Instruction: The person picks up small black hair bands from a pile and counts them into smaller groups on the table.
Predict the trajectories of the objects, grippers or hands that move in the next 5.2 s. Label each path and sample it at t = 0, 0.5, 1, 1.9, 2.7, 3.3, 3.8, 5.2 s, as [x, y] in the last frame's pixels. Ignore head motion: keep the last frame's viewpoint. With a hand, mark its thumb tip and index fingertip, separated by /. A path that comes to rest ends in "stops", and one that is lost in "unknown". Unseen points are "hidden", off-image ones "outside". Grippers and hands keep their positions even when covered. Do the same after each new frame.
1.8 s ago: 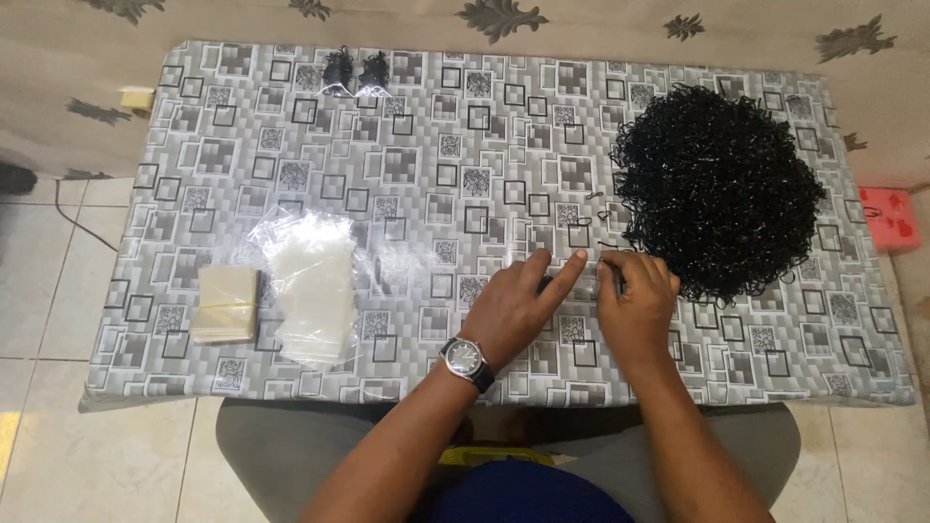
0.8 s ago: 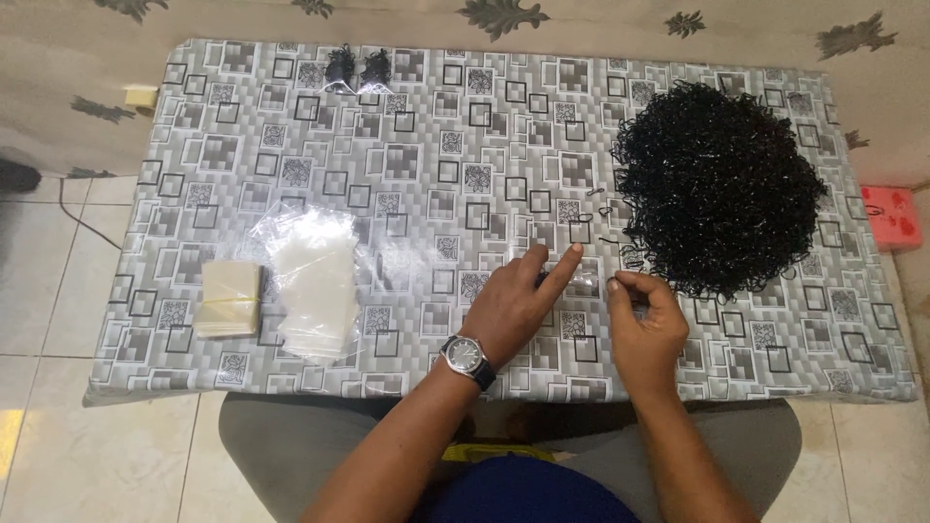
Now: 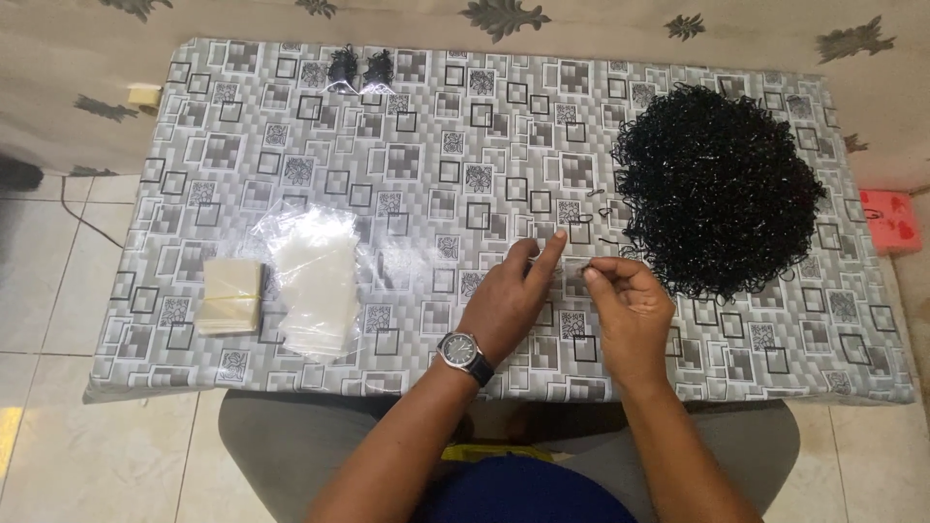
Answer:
left hand: [539, 280]/[564, 231] [544, 274]/[543, 217] [542, 280]/[549, 223] [547, 284]/[542, 226] [549, 277]/[545, 227] [553, 279]/[536, 225] [553, 277]/[530, 221] [552, 272]/[526, 216]
right hand: [587, 272]/[592, 264] [590, 258]/[592, 250] [573, 265]/[575, 251] [559, 268]/[549, 256] [638, 250]/[642, 241] [590, 235]/[596, 225] [645, 243]/[675, 211] [595, 224]/[581, 218]

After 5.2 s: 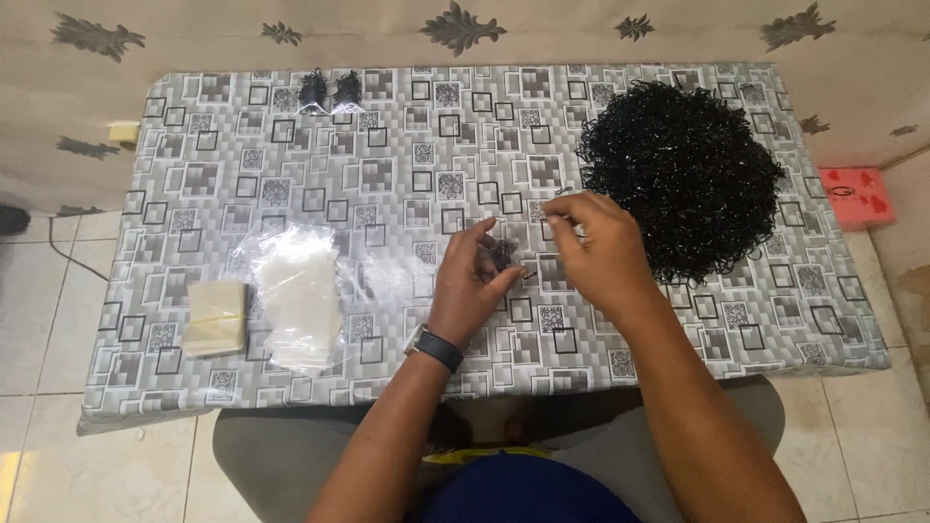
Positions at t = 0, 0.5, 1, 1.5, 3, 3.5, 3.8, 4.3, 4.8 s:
left hand: [520, 270]/[491, 219] [517, 263]/[479, 218] [520, 269]/[486, 219] [522, 273]/[492, 223] [515, 276]/[503, 231] [504, 261]/[503, 254] [503, 264]/[496, 239] [504, 262]/[497, 249] [514, 277]/[512, 260]
right hand: [554, 221]/[540, 216] [606, 227]/[630, 194] [624, 224]/[625, 217] [528, 230]/[532, 219] [542, 231]/[521, 202] [569, 267]/[572, 251] [564, 270]/[550, 263] [590, 265]/[581, 259] [533, 233]/[528, 222]

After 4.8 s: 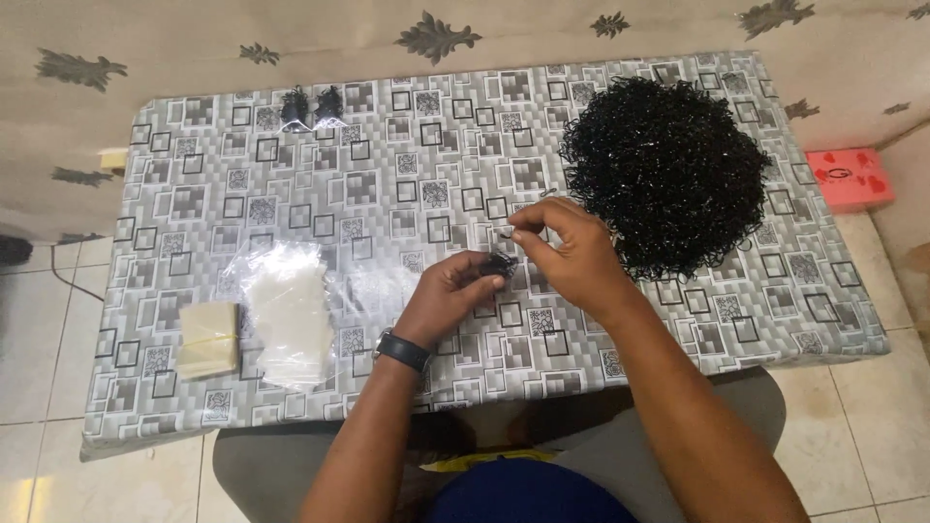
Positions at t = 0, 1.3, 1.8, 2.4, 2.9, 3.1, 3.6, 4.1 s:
small clear bag of black hair bands: [494, 267] [493, 270] [487, 265] [477, 258] [483, 267] [488, 268] [477, 263] [445, 235]
left hand: [502, 279]/[500, 262] [502, 291]/[500, 255] [500, 286]/[491, 244] [491, 281]/[476, 238] [496, 291]/[485, 243] [502, 295]/[492, 248] [493, 281]/[481, 236] [444, 235]/[449, 226]
right hand: [516, 235]/[509, 224] [515, 246]/[507, 238] [548, 238]/[518, 221] [552, 238]/[565, 206] [556, 227]/[544, 224] [535, 234]/[517, 229] [548, 252]/[525, 235] [511, 307]/[508, 283]

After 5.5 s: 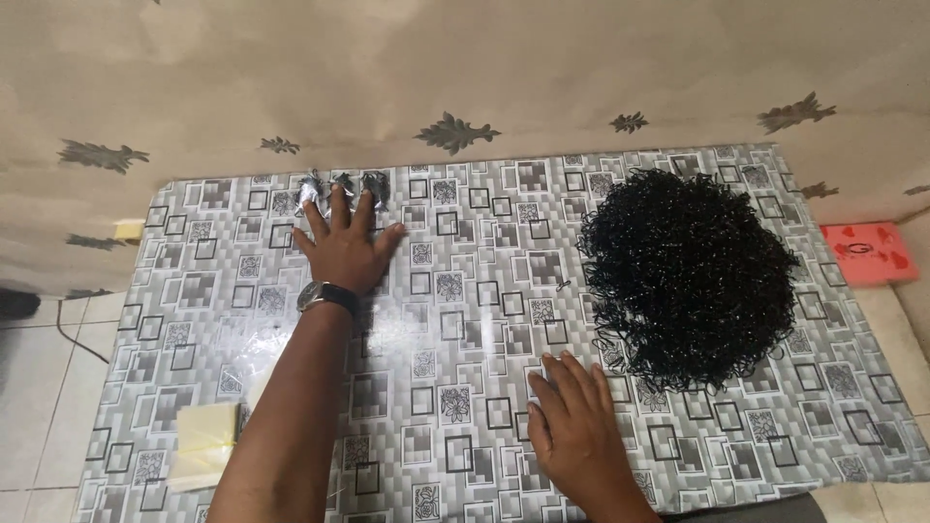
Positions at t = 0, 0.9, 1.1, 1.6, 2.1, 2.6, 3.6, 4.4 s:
small clear bag of black hair bands: hidden hidden hidden hidden hidden [284, 423] [496, 422] [528, 426]
left hand: [402, 225]/[368, 192] [399, 227]/[362, 192] [393, 222]/[357, 186] [322, 408]/[309, 379] [333, 463]/[307, 433] [299, 468]/[300, 449] [472, 408]/[481, 409] [533, 449]/[537, 389]
right hand: [532, 411]/[529, 380] [531, 410]/[530, 379] [533, 412]/[531, 383] [540, 407]/[544, 371] [524, 390]/[526, 340] [547, 350]/[564, 307] [514, 411]/[529, 394] [551, 435]/[521, 411]

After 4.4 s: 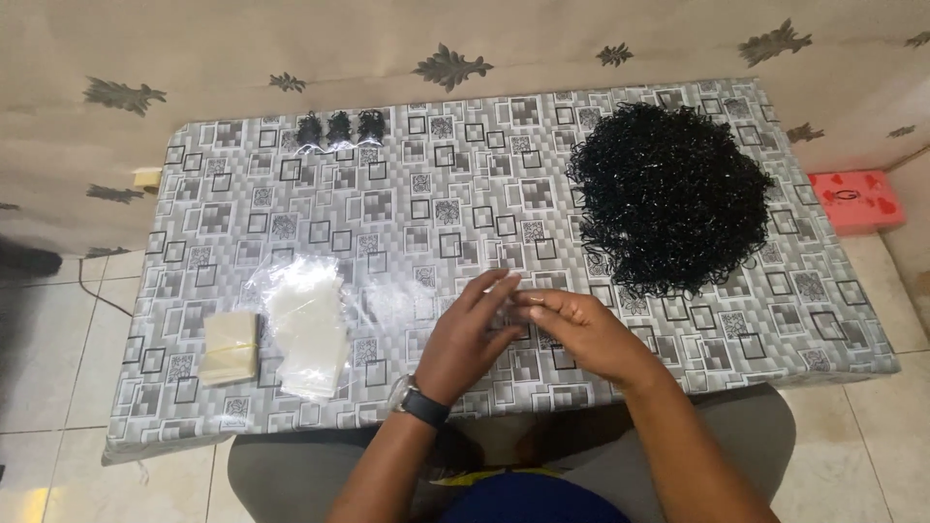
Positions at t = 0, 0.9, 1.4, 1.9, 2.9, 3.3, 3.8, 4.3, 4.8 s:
small clear bag of black hair bands: [513, 308] [489, 274] [491, 270] [488, 267] [476, 267] [481, 274] [482, 271] stops
left hand: [519, 331]/[521, 274] [506, 283]/[486, 243] [506, 284]/[487, 241] [505, 285]/[486, 242] [498, 281]/[476, 241] [507, 286]/[485, 244] [505, 286]/[484, 243] [493, 279]/[471, 239] [497, 284]/[475, 242]
right hand: [533, 310]/[508, 298] [564, 249]/[566, 239] [523, 260]/[517, 253] [519, 249]/[514, 249] [611, 253]/[606, 246] [536, 244]/[536, 234] [532, 250]/[515, 241] [618, 261]/[633, 234] [604, 246]/[605, 234]

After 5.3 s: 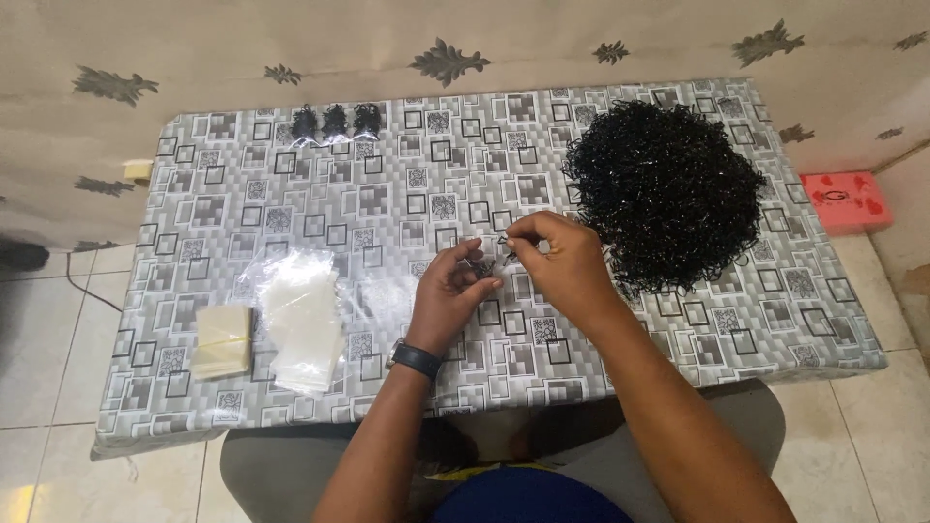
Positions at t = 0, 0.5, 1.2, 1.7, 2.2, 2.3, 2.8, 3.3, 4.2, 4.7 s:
left hand: [502, 283]/[481, 241] [503, 283]/[481, 241] [483, 270]/[459, 234] [497, 281]/[476, 240] [507, 288]/[483, 243] [505, 288]/[483, 243] [504, 288]/[484, 243] [489, 273]/[464, 235] stops
right hand: [513, 244]/[503, 236] [512, 241]/[494, 231] [493, 294]/[485, 269] [604, 253]/[596, 249] [530, 248]/[527, 236] [515, 255]/[513, 243] [521, 248]/[509, 240] [537, 273]/[529, 264] [583, 225]/[584, 212] [661, 99]/[683, 91]

